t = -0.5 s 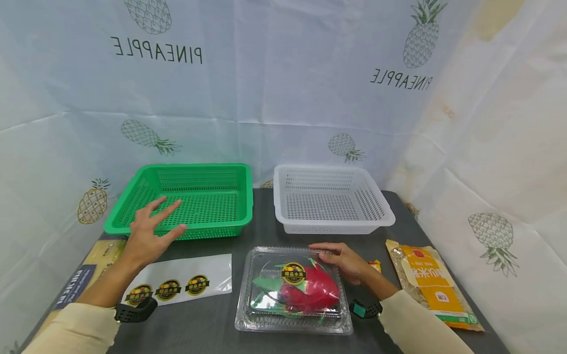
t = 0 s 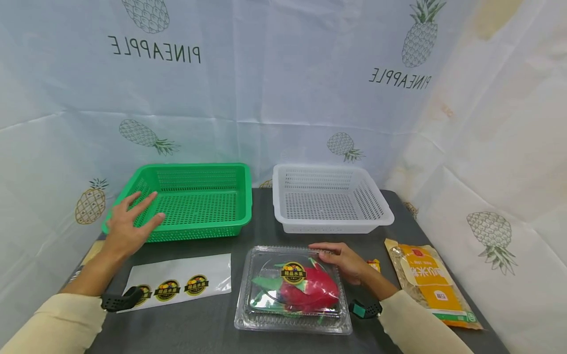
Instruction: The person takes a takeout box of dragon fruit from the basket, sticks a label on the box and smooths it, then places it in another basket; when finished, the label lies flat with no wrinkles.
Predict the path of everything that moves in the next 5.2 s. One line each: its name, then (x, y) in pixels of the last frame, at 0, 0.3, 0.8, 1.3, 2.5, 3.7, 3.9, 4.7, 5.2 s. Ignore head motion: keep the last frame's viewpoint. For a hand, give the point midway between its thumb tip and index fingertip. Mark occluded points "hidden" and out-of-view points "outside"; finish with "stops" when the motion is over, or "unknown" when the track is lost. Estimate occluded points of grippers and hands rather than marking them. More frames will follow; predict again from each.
clear labeled takeout box of dragon fruit: (293, 289) (293, 289) (293, 288) (294, 289) (276, 227) (226, 192) (218, 190) (199, 198) (195, 202)
left hand: (153, 204) (137, 202) (124, 204) (124, 209) stops
right hand: (315, 254) (315, 254) (315, 254) (316, 253) (302, 190) (255, 160) (246, 158) (222, 170) (215, 175)

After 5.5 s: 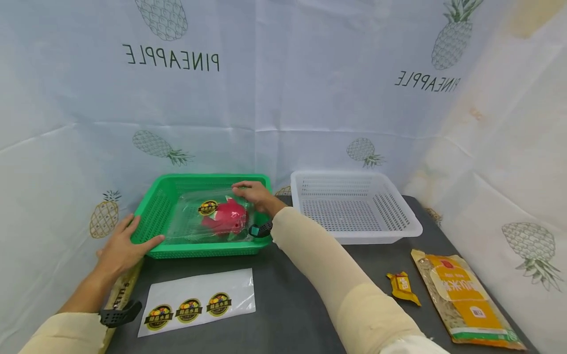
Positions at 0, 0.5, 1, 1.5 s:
clear labeled takeout box of dragon fruit: (207, 216) (196, 217) stops
right hand: (229, 189) (218, 197) (219, 197) (229, 190)

